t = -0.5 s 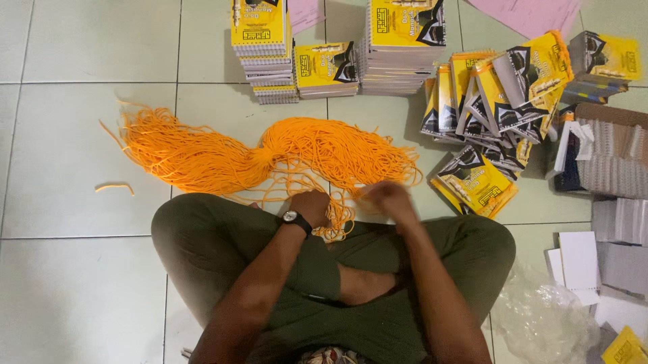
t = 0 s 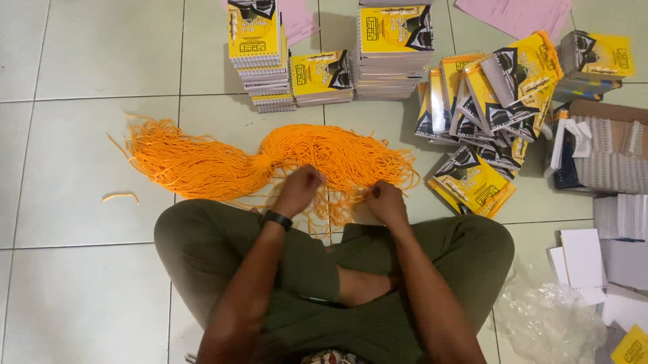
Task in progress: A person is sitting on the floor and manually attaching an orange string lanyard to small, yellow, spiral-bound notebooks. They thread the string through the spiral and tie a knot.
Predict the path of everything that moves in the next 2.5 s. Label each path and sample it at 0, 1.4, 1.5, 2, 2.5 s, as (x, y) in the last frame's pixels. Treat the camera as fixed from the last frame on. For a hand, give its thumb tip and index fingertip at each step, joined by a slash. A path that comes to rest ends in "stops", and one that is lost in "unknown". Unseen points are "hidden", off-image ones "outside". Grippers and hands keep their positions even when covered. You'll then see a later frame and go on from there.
yellow spiral-bound notebook: (320, 72) (320, 72) (320, 72) (317, 96) (330, 175)
single orange string lanyard: (352, 192) (385, 172) (387, 171) (379, 173) (388, 174)
left hand: (319, 178)/(322, 180) (355, 167)/(340, 159) (334, 119)/(323, 130) (310, 102)/(295, 109) (319, 162)/(319, 153)
right hand: (369, 195)/(370, 195) (393, 167)/(383, 165) (391, 167)/(383, 164) (383, 170)/(378, 166) (390, 168)/(387, 165)

